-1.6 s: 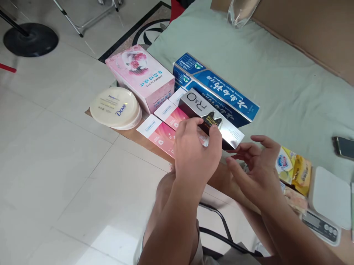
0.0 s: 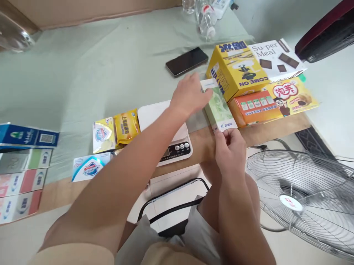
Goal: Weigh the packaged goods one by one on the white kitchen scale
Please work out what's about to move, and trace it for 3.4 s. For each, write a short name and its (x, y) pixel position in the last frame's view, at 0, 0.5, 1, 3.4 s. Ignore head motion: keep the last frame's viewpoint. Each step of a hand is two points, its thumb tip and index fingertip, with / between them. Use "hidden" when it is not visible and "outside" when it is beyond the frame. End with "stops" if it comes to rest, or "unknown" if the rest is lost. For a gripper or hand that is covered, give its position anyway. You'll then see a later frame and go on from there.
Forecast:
light green toothpaste box: (218, 107) (203, 102) (169, 123) hidden
left hand: (207, 92)/(204, 86) (191, 75)/(185, 80) (132, 105)/(130, 109) unknown
right hand: (216, 131)/(222, 141) (217, 132)/(223, 149) (196, 143)/(202, 161) outside

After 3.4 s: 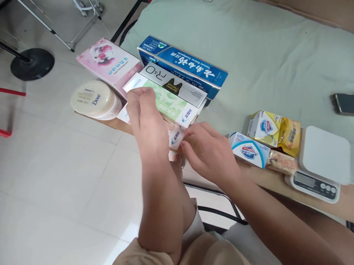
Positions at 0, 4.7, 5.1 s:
orange box: hidden (298, 86) (235, 99)
right hand: (188, 139)/(186, 139) (279, 119)/(312, 69) (227, 115)/(236, 85)

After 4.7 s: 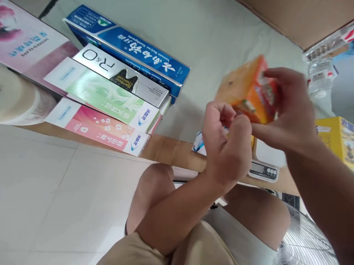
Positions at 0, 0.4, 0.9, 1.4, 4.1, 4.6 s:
orange box: (247, 92) (199, 100) (197, 98) (196, 97) (202, 97) (202, 97)
yellow cream puff box: hidden hidden hidden hidden (303, 147) outside
left hand: (236, 116)/(230, 123) (193, 120)/(184, 123) (182, 115)/(181, 113) (188, 116)/(186, 118) (295, 145)/(278, 136) (314, 166)/(316, 142)
right hand: (233, 123)/(257, 78) (194, 118)/(200, 87) (187, 117)/(196, 86) (184, 114)/(196, 85) (310, 158)/(314, 147) unknown

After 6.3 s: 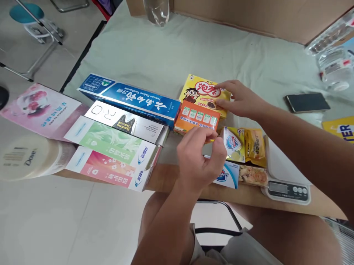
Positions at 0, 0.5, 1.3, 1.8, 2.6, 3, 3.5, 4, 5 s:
yellow cream puff box: (205, 94) (197, 91) (203, 90) stops
yellow COME ON WATER box: (341, 130) (341, 130) (341, 130) (341, 128) (342, 124) (279, 147) (317, 142) (292, 134) outside
left hand: (222, 136)/(221, 144) (223, 134)/(221, 146) outside unknown
right hand: (213, 103)/(211, 89) (210, 106)/(205, 93) outside outside outside (348, 236)/outside outside outside outside

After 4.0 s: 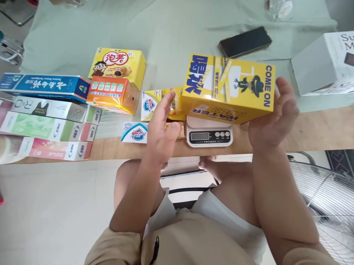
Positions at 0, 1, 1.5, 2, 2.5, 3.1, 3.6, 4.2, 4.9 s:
yellow COME ON WATER box: (228, 88) (234, 83) (80, 122) (92, 119) (111, 122) (119, 125) (112, 126) (102, 124) (102, 124)
left hand: (173, 127)/(173, 94) (168, 157)/(168, 99) outside (8, 195)/(32, 138) (44, 190)/(24, 156) (98, 152)/(75, 147) (97, 148)/(86, 149) (140, 172)/(124, 192) outside/(340, 51)
right hand: (290, 102)/(278, 83) (226, 142)/(277, 71) (88, 163)/(67, 122) (96, 163)/(84, 124) (124, 154)/(114, 115) (124, 150)/(124, 116) (129, 150)/(118, 127) (193, 133)/(204, 150) (328, 89)/(323, 102)

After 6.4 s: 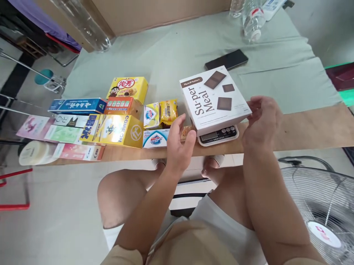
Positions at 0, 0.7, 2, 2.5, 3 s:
white Super Meal box: (215, 99) (218, 102) hidden outside (346, 112)
left hand: (193, 129)/(186, 116) (200, 121)/(201, 114) (165, 116)/(154, 91) (234, 137)/(239, 115) (325, 148)/(330, 114)
right hand: (263, 101)/(249, 103) (244, 103)/(238, 100) unknown

